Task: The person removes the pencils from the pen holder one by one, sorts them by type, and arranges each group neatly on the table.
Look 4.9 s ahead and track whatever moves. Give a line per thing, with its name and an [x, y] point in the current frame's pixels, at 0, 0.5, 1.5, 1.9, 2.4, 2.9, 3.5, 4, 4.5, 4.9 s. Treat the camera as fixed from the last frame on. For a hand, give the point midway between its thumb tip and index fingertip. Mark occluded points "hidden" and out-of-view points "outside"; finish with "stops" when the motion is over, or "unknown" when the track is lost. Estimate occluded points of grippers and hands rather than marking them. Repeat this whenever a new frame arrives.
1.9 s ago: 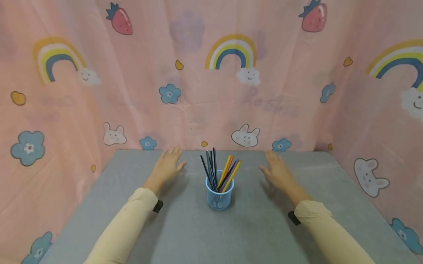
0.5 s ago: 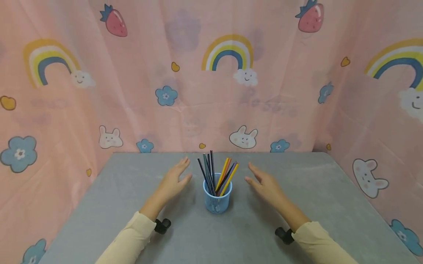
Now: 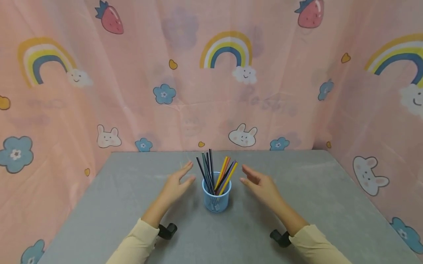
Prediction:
yellow pencil with blue eraser: [227, 183] [227, 183] [227, 183] [227, 183] [227, 182] [231, 176] [239, 167] [246, 161] [247, 174] [245, 182]
left hand: [201, 169] [203, 172] [209, 178] stops
right hand: [247, 171] [244, 173] [239, 172] [239, 171] [237, 170] [244, 163] [250, 154] [259, 146] [256, 155] [252, 163]

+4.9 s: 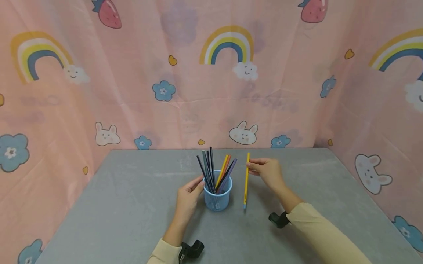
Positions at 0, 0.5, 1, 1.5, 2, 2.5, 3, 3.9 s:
yellow pencil with blue eraser: [247, 181] [244, 188] [242, 192] [241, 195] stops
right hand: [254, 161] [249, 169] [246, 174] [245, 177] [243, 178] [244, 174] [243, 169] [237, 167]

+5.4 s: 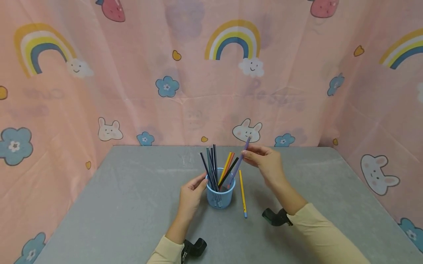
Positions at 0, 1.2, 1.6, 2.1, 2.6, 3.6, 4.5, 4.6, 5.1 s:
purple pencil with pink eraser: [240, 162] [255, 157] [257, 163] [257, 173] [255, 180] [250, 190] stops
right hand: [250, 148] [264, 142] [266, 147] [264, 153] [260, 161] [254, 173] [252, 177] [252, 177] [251, 167]

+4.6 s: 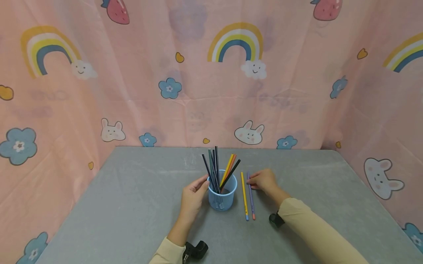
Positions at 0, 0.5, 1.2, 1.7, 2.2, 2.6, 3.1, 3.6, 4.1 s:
black pencil with white eraser: [228, 177] [228, 177] [228, 177] [228, 177] [233, 168] [241, 164] [251, 159] [263, 162] [265, 171]
right hand: [253, 179] [253, 169] [243, 164] [241, 164] [246, 156] [255, 149] [266, 140] [277, 142] [273, 149]

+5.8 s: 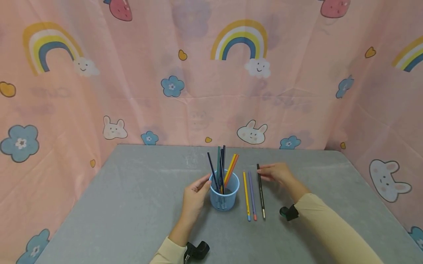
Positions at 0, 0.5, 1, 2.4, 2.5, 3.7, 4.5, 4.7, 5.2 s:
orange pencil with yellow eraser: [230, 175] [230, 175] [230, 175] [230, 175] [230, 175] [230, 174] [236, 168] [238, 164] [241, 162]
right hand: [264, 169] [263, 173] [261, 175] [249, 163] [247, 163] [240, 161] [247, 153] [250, 149] [253, 145]

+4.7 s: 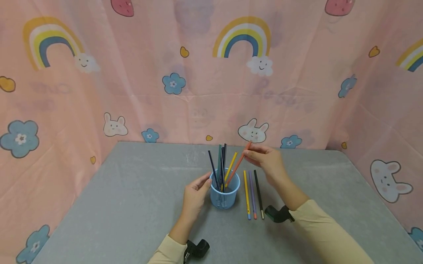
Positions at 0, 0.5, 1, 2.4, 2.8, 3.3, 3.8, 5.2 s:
orange pencil with yellow eraser: [239, 163] [243, 160] [252, 157] [270, 170] [271, 178] [270, 185] [269, 188] [267, 194]
right hand: [251, 148] [254, 143] [265, 139] [278, 149] [277, 157] [274, 164] [272, 169] [268, 175]

